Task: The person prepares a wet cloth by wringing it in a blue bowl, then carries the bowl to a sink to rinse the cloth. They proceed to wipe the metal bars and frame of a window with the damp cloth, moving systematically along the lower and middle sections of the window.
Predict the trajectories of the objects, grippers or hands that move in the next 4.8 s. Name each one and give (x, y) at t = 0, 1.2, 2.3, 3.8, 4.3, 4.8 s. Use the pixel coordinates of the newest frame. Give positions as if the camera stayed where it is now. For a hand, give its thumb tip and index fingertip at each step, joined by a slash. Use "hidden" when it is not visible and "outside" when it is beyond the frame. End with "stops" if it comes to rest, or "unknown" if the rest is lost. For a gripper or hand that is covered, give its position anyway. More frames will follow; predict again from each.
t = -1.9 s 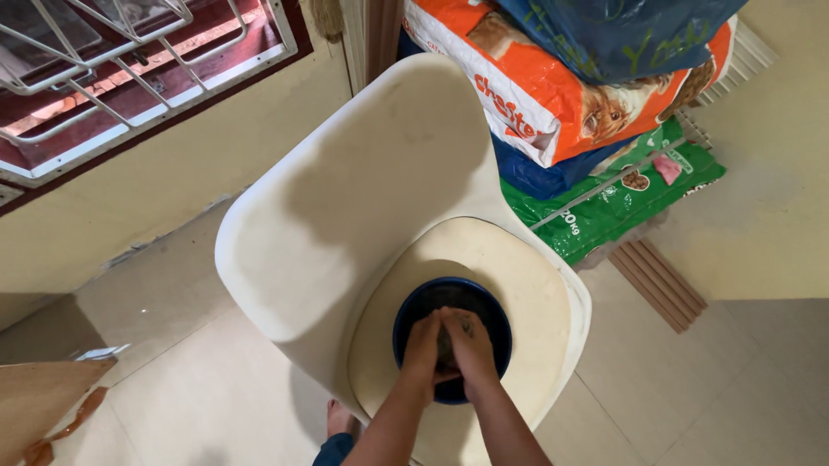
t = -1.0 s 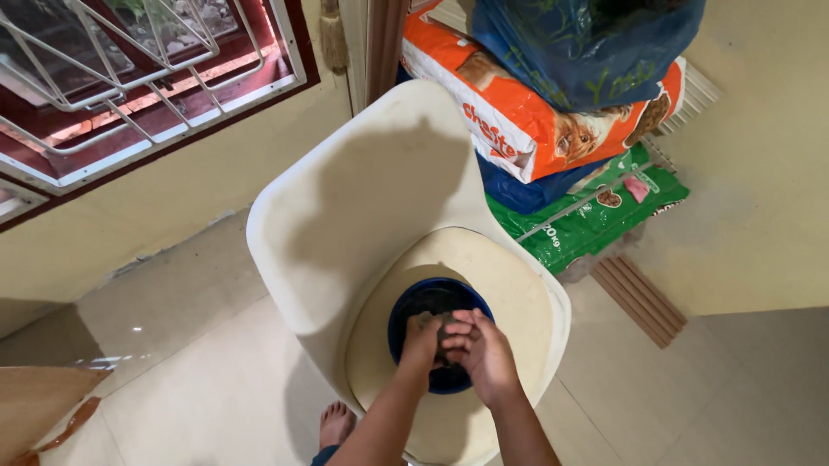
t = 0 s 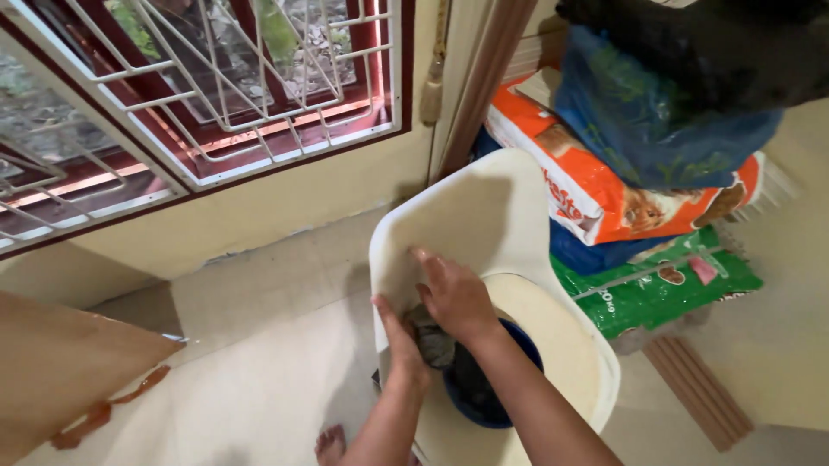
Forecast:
grey-green cloth: (433, 340) (364, 245) (235, 207) (182, 200) (191, 167) (185, 176)
white swivel chair: (482, 291) (439, 246) (347, 198) (372, 206) stops
blue bowl: (492, 373) (406, 302) (320, 234) hidden hidden hidden
left hand: (374, 299)/(418, 278) (325, 203)/(361, 209) (222, 178)/(238, 183) (142, 235)/(145, 224) (174, 202)/(159, 187) (157, 200)/(154, 188)
right hand: (421, 287)/(414, 250) (314, 161)/(299, 163) (213, 170)/(211, 156) (176, 216)/(169, 201) (173, 173)/(189, 176) (177, 194)/(186, 197)

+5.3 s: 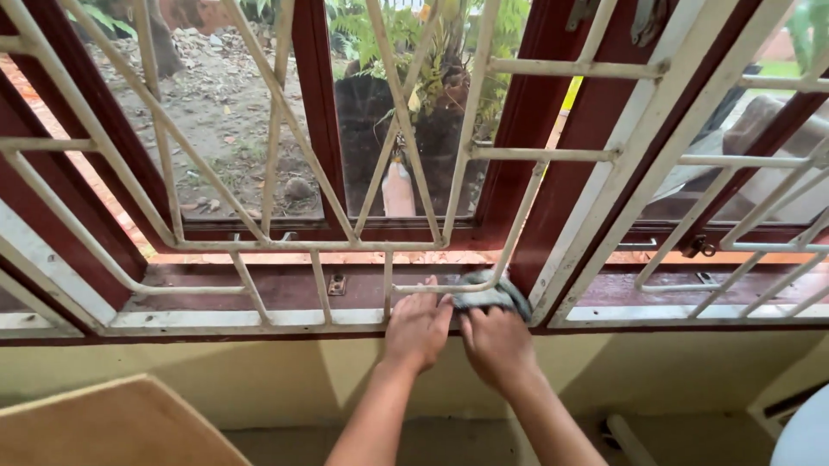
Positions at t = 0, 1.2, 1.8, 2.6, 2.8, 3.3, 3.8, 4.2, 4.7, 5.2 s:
grey-green cloth: (492, 294) (459, 268) (420, 278) (489, 312) (426, 312) (428, 295) (432, 280) (420, 270) (467, 265) (469, 269)
left hand: (450, 298)/(435, 283) (457, 300)/(424, 261) (398, 315)/(383, 290) (385, 327)/(387, 287) (382, 326)/(387, 286) (386, 326)/(393, 288) (382, 320)/(388, 285) (388, 323)/(392, 286) (387, 324)/(394, 285) (388, 332)/(393, 287)
right hand: (464, 320)/(477, 328) (441, 295)/(442, 293) (396, 313)/(409, 315) (445, 338)/(451, 324) (395, 344)/(397, 331) (412, 318)/(418, 314) (419, 283)/(420, 275) (392, 288)/(396, 280) (448, 263)/(468, 257) (455, 277)/(484, 267)

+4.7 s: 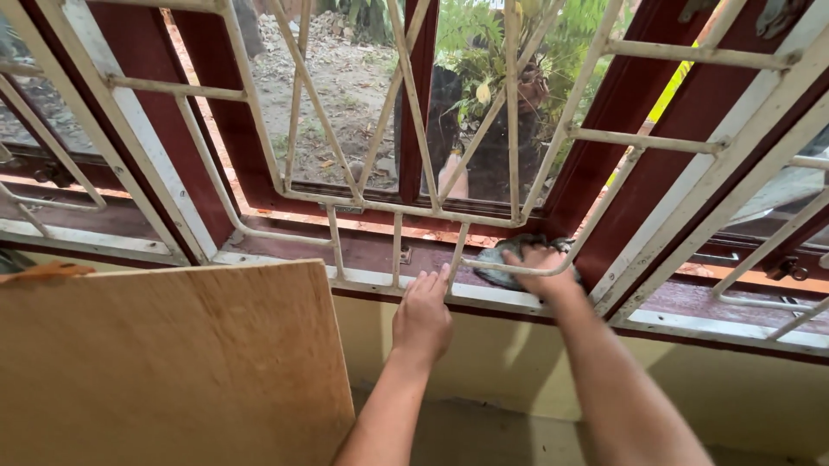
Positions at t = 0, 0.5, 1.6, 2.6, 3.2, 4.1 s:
grey-green cloth: (521, 259) (522, 263) (515, 267) (220, 250) hidden hidden
plywood board with metal rail: (171, 368) (171, 368) (171, 368) (171, 368) outside outside
left hand: (436, 302)/(447, 267) (437, 310)/(447, 268) (435, 312)/(445, 271) outside outside outside
right hand: (502, 254)/(522, 252) (508, 268)/(538, 263) (523, 286)/(529, 284) (181, 212)/(151, 201) outside outside

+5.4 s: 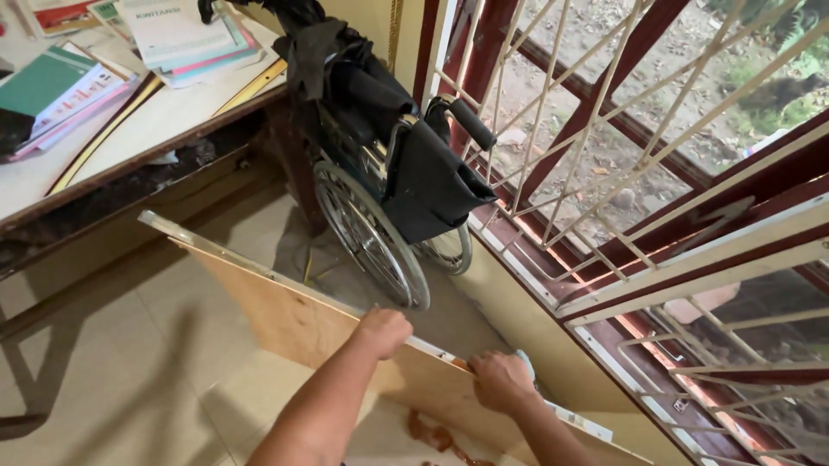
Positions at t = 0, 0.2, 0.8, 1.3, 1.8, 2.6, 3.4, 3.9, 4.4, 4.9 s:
grey-green cloth: (523, 366) (520, 371) (500, 356) (422, 332) (282, 312) (171, 231) (193, 208) (189, 207) (171, 200) (184, 182)
plywood board with metal rail: (376, 362) (380, 364) (364, 362) (311, 376) (221, 390) (166, 333) (174, 298) stops
left hand: (389, 339)/(397, 338) (387, 344)/(398, 339) (353, 349)/(363, 345) (259, 373)/(273, 362) (113, 406)/(143, 386) (37, 355)/(54, 340) (33, 299)/(39, 298) (38, 301)/(51, 300) (45, 303)/(60, 293) (37, 304)/(32, 290)
right hand: (481, 376)/(474, 374) (480, 383)/(474, 382) (451, 383)/(454, 373) (369, 362)/(365, 344) (237, 353)/(234, 344) (140, 272)/(137, 277) (166, 250)/(171, 245) (159, 253)/(175, 246) (143, 252)/(143, 242) (168, 236)/(168, 228)

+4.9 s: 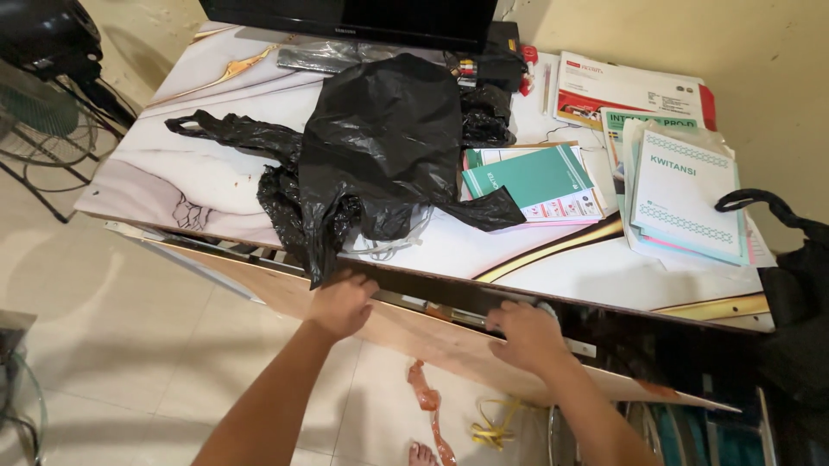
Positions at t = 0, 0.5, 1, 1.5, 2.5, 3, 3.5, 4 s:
grey-green cloth: (545, 313) (537, 329) (533, 325) (553, 318) outside outside outside outside
plywood board with metal rail: (421, 338) (423, 346) (415, 346) (416, 342) (503, 286) (503, 286) (503, 286) hidden
left hand: (369, 307)/(373, 289) (373, 309)/(376, 304) (358, 297)/(368, 294) (373, 289)/(380, 283) outside/(655, 445) outside outside outside
right hand: (492, 345)/(493, 332) (489, 351)/(488, 345) (481, 329)/(484, 331) (489, 322)/(498, 313) outside outside outside outside

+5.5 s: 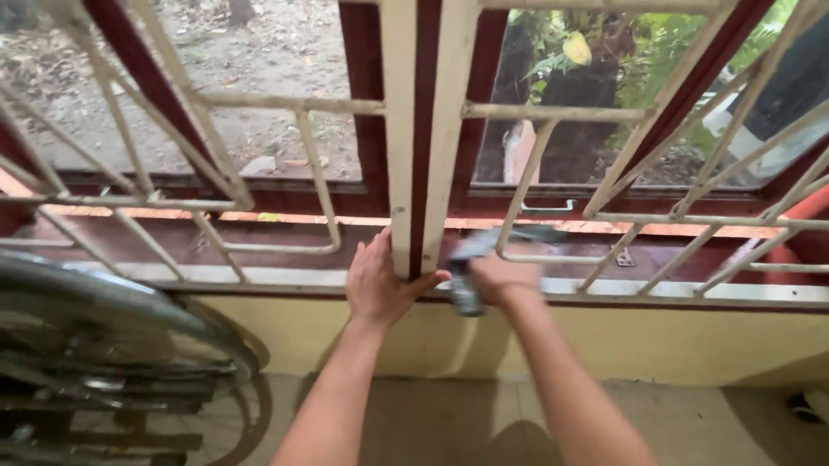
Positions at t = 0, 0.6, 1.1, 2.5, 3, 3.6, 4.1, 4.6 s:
grey-green cloth: (482, 261) (445, 254) (452, 249) (554, 300) (605, 287) (590, 239) (624, 241) (606, 246)
left hand: (447, 277)/(394, 224) (443, 271)/(399, 222) (446, 290)/(393, 258) (537, 312)/(527, 279) (537, 286)/(529, 258) (543, 284)/(529, 254) stops
right hand: (480, 261)/(485, 262) (446, 262)/(451, 248) (454, 268)/(462, 261) (548, 331)/(553, 303) (597, 303)/(579, 301) (563, 248)/(568, 261) (581, 237)/(598, 240) (575, 231)/(591, 224)

